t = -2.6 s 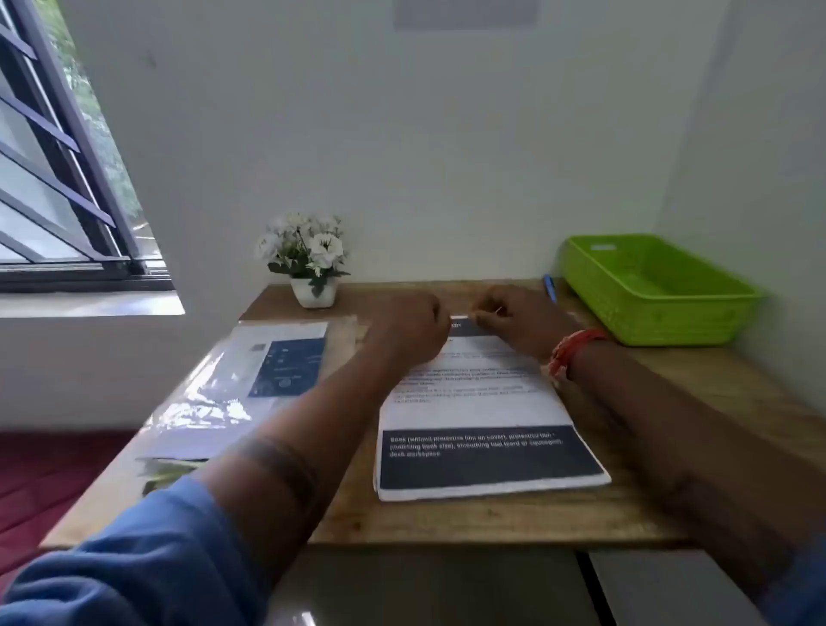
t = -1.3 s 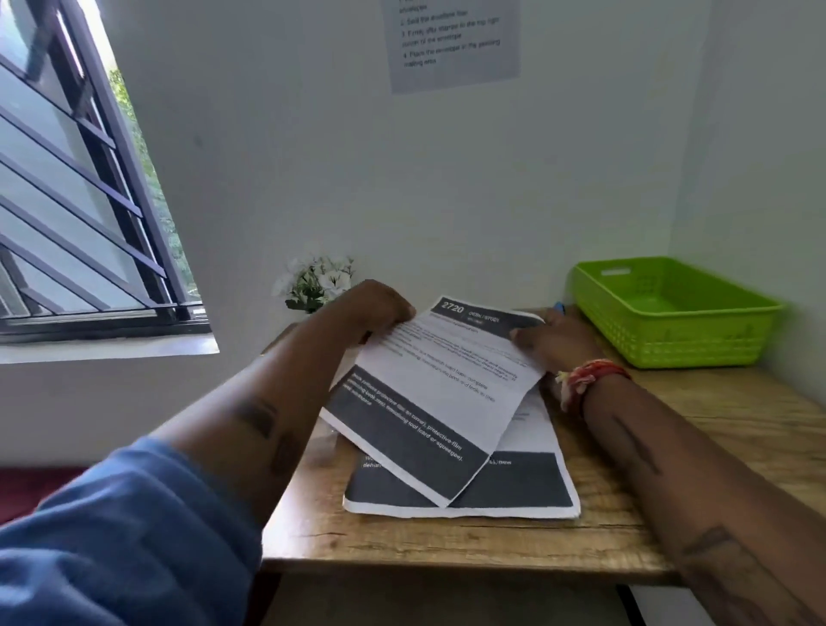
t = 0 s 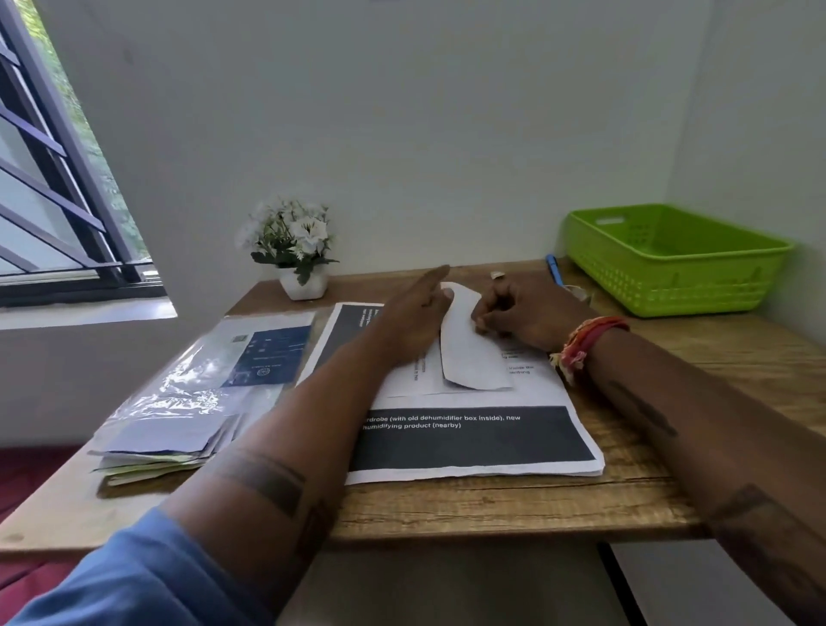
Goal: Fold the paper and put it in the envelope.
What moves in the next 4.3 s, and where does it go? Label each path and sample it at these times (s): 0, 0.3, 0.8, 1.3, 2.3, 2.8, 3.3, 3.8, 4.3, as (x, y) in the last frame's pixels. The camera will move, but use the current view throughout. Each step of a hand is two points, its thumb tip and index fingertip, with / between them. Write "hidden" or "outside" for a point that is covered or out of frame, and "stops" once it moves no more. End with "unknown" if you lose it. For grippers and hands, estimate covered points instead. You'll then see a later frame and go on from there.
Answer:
left hand: (446, 293)/(441, 268) (462, 327)/(471, 314) (460, 321)/(473, 313) (460, 322)/(474, 315) (459, 323)/(468, 311) (461, 326)/(463, 306) stops
right hand: (479, 323)/(476, 322) (483, 322)/(492, 319) (482, 341)/(497, 337) (499, 372)/(512, 361) (501, 320)/(485, 322) (491, 309)/(471, 305) (475, 316)/(482, 290) (490, 359)/(495, 314) (479, 309)/(498, 312)

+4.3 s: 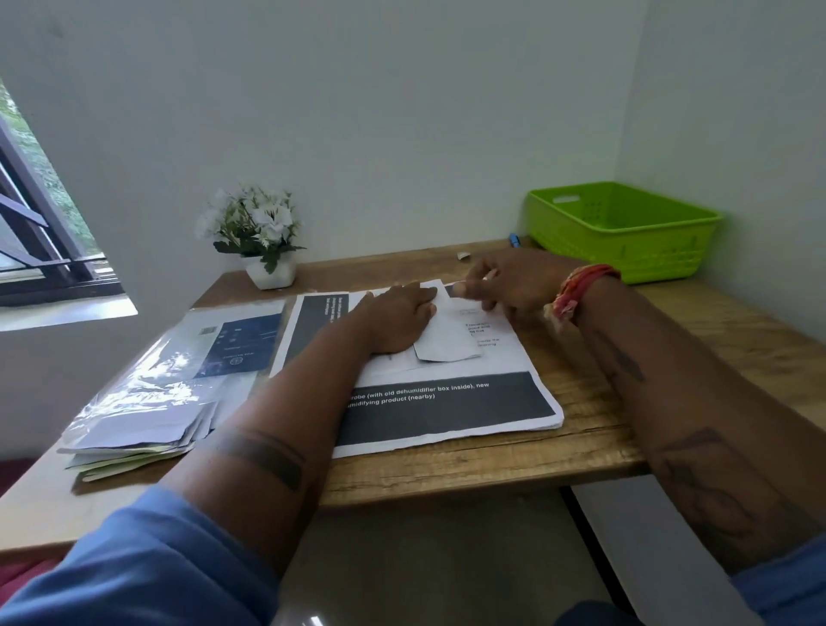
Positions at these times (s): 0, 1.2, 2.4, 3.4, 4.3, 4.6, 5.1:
printed paper sheet: (396, 341) (419, 320) (396, 317) (407, 320) stops
left hand: (430, 303)/(432, 285) (441, 308)/(430, 299) (415, 305)/(414, 294) (415, 304)/(427, 293) (416, 305)/(416, 291) stops
right hand: (446, 286)/(465, 289) (448, 281)/(464, 244) (424, 311)/(421, 301) (439, 316)/(457, 310) (459, 288)/(428, 291) (445, 287)/(424, 278) (431, 276)/(437, 283)

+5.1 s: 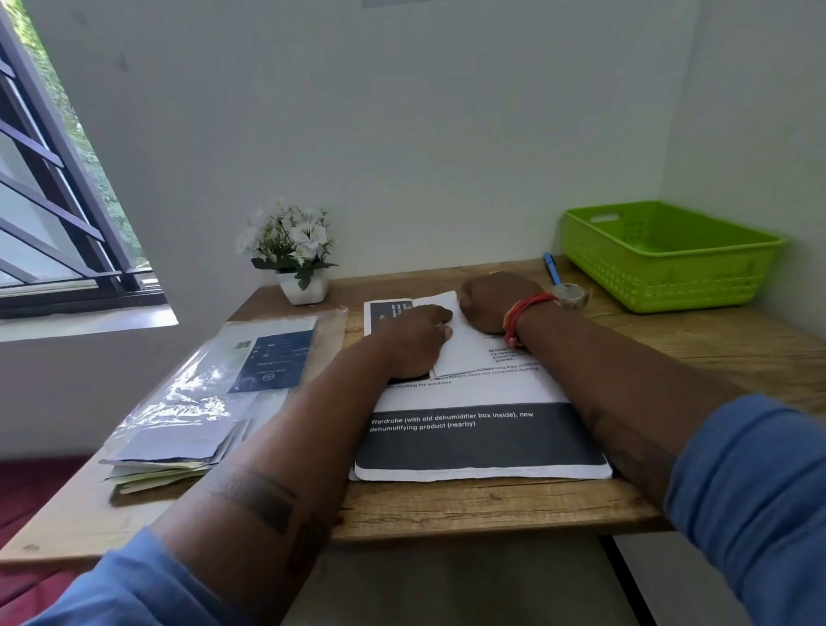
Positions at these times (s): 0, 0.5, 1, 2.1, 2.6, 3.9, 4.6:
printed paper sheet: (439, 338) (450, 339) (460, 335) (422, 336) (426, 343) stops
left hand: (446, 326)/(446, 313) (460, 328)/(461, 298) (455, 317)/(449, 298) (414, 285)/(418, 289) (436, 323)/(445, 315) stops
right hand: (463, 297)/(469, 303) (459, 295)/(470, 293) (468, 300)/(483, 282) (441, 326)/(434, 319) (439, 321)/(446, 318) (457, 322)/(453, 323) (474, 308)/(445, 298)

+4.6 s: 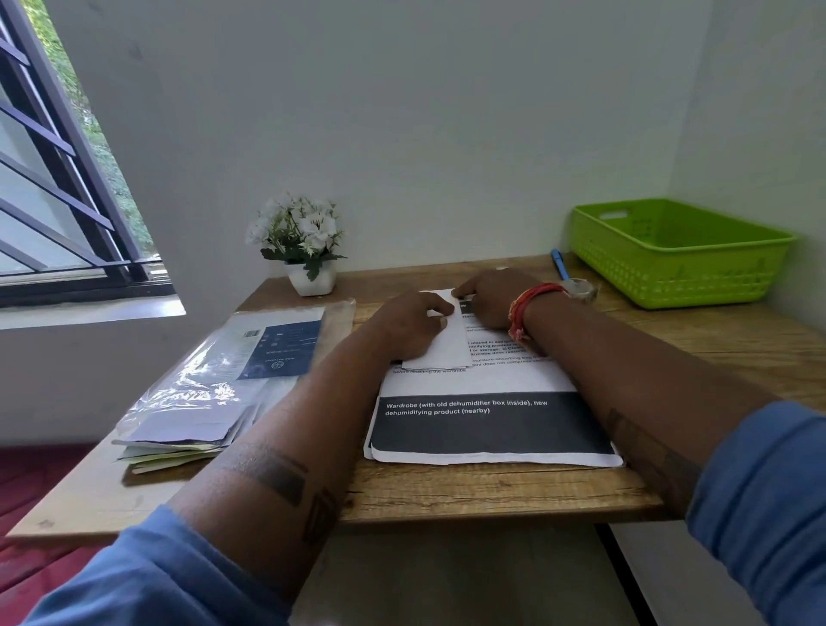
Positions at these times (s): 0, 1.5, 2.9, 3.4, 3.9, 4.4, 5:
white envelope: (185, 426) (185, 426) (186, 425) (143, 391) (60, 440) (291, 327) (341, 336)
left hand: (443, 316)/(451, 307) (441, 314)/(450, 306) (132, 483)/(182, 407) (130, 430)/(27, 305) outside (337, 256)/(341, 238) (455, 334)/(446, 305)
right hand: (482, 302)/(453, 291) (468, 355)/(467, 303) (171, 455)/(185, 441) (98, 371)/(146, 377) outside (373, 261)/(381, 260) (467, 278)/(469, 298)

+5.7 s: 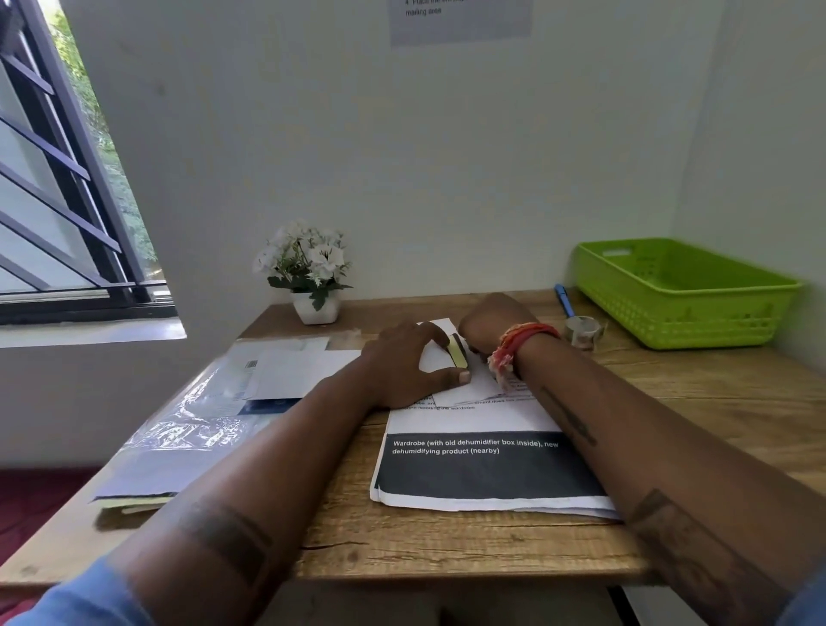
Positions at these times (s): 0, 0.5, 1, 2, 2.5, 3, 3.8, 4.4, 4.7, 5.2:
printed paper sheet: (454, 361) (464, 363) (462, 350) (499, 313) (477, 323) (461, 340) (461, 335) (452, 347) (457, 348) hidden
left hand: (469, 373)/(448, 348) (469, 374)/(447, 347) (470, 372)/(449, 344) (474, 374)/(445, 347) (476, 371)/(446, 339) (477, 376)/(447, 326) (477, 371)/(442, 316) (476, 372)/(445, 312) (482, 374)/(452, 313) (442, 353)/(448, 353)
right hand: (472, 327)/(476, 341) (469, 325)/(473, 321) (469, 317)/(474, 334) (512, 302)/(503, 295) (467, 324)/(476, 326) (470, 334)/(475, 350) (479, 329)/(484, 340) (468, 327)/(460, 338) (468, 323)/(468, 343) (482, 338)/(479, 350)

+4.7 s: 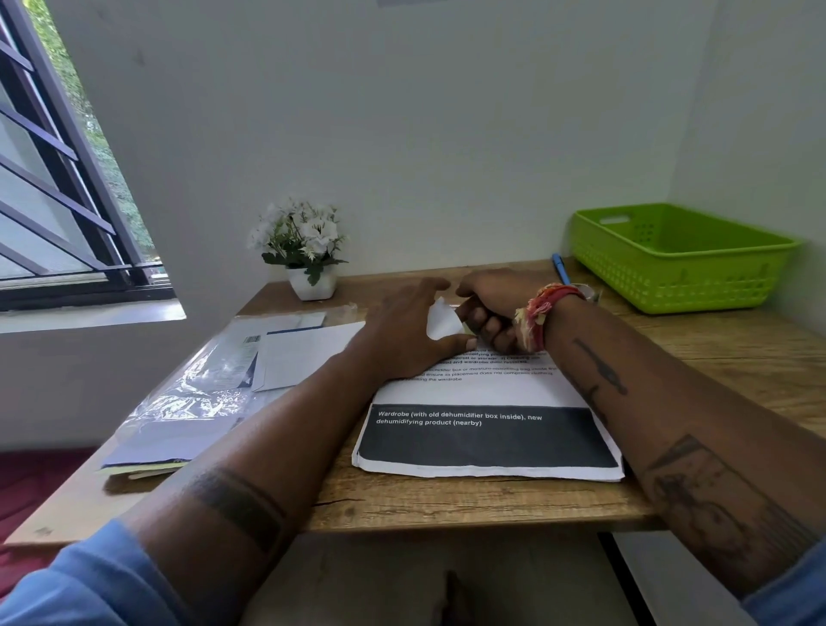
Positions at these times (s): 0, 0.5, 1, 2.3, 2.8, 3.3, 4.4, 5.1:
white envelope: (356, 347) (357, 352) (357, 352) (358, 352) (359, 352) (360, 351) (476, 227) (445, 360)
left hand: (476, 341)/(446, 284) (437, 323)/(443, 323) (431, 324)/(452, 313) (454, 321)/(436, 317) (454, 315)/(434, 315) (443, 311)/(429, 307) (457, 165)/(470, 202) (373, 342)/(372, 336)
right hand: (461, 292)/(461, 312) (476, 307)/(473, 319) (458, 318)/(468, 327) (449, 334)/(488, 339) (449, 344)/(488, 339) (451, 345)/(484, 340) (469, 228)/(457, 200) (495, 366)/(475, 350)

